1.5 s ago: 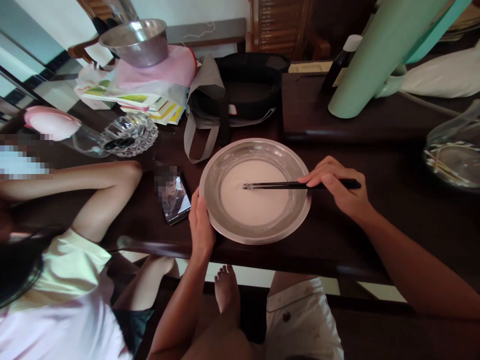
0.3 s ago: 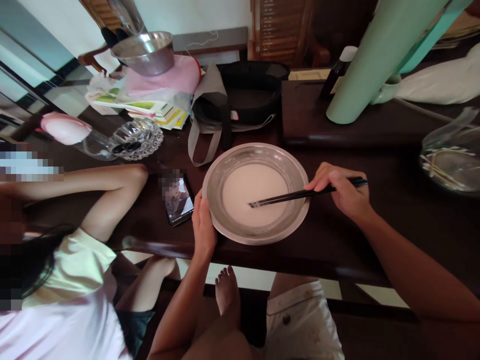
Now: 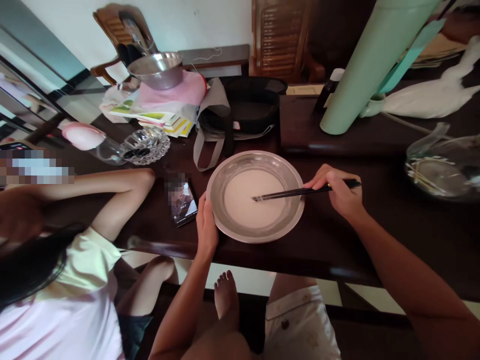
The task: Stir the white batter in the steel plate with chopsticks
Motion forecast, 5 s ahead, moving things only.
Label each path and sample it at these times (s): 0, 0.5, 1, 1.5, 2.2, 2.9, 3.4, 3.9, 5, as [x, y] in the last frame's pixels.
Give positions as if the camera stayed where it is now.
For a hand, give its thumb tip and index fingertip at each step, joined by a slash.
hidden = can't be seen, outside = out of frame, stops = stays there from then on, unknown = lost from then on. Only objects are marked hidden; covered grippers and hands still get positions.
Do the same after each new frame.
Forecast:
pair of black chopsticks: [306, 191] [297, 200] [294, 191] [302, 196] [299, 197] [297, 199] [299, 192] [295, 201] [296, 193]
right hand: [325, 174]/[310, 192] [318, 178]/[307, 196] [314, 181]/[302, 194] [322, 177]/[309, 194] [320, 180]/[306, 196] [316, 183]/[304, 198] stops

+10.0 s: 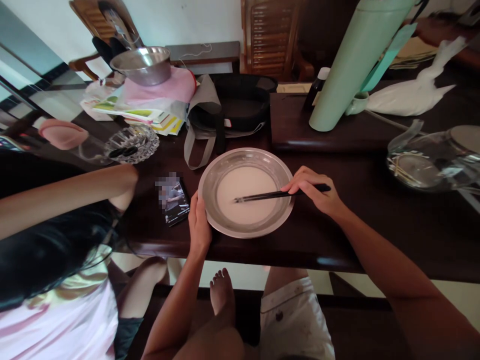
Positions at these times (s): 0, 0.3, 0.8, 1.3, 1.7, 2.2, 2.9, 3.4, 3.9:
pair of black chopsticks: [282, 194] [284, 196] [291, 188] [284, 196] [283, 191] [292, 194] [288, 194] [284, 188] [287, 195]
right hand: [299, 182]/[290, 195] [302, 181]/[291, 196] [307, 175]/[294, 190] [301, 180]/[291, 196] [301, 179]/[290, 192] [307, 176]/[295, 193] [305, 178]/[293, 194] stops

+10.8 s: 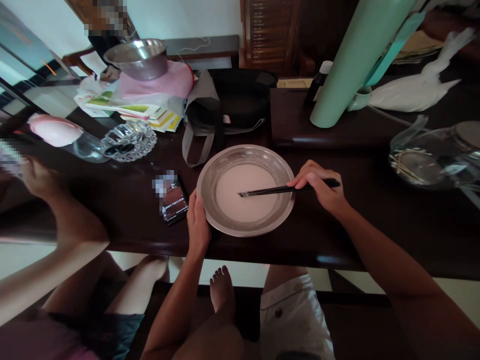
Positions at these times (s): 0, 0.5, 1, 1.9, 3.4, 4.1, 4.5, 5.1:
pair of black chopsticks: [289, 189] [280, 190] [290, 187] [281, 189] [288, 186] [287, 186] [291, 189] [282, 187]
right hand: [304, 175]/[292, 192] [296, 182]/[288, 193] [305, 174]/[293, 190] [297, 181]/[288, 192] [302, 175]/[292, 191] [302, 176]/[292, 192] [305, 175]/[294, 192] [298, 180]/[289, 192]

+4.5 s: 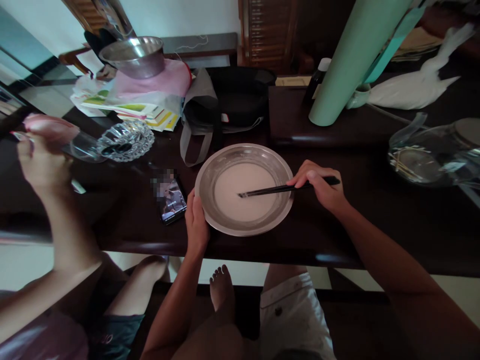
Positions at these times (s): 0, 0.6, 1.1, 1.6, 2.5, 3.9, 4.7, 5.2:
pair of black chopsticks: [289, 188] [280, 186] [288, 192] [279, 190] [287, 192] [288, 193] [280, 192] [288, 187]
right hand: [303, 173]/[292, 191] [296, 179]/[287, 191] [304, 175]/[292, 194] [296, 181]/[287, 194] [303, 175]/[292, 193] [303, 175]/[293, 193] [296, 180]/[288, 195] [302, 175]/[291, 191]

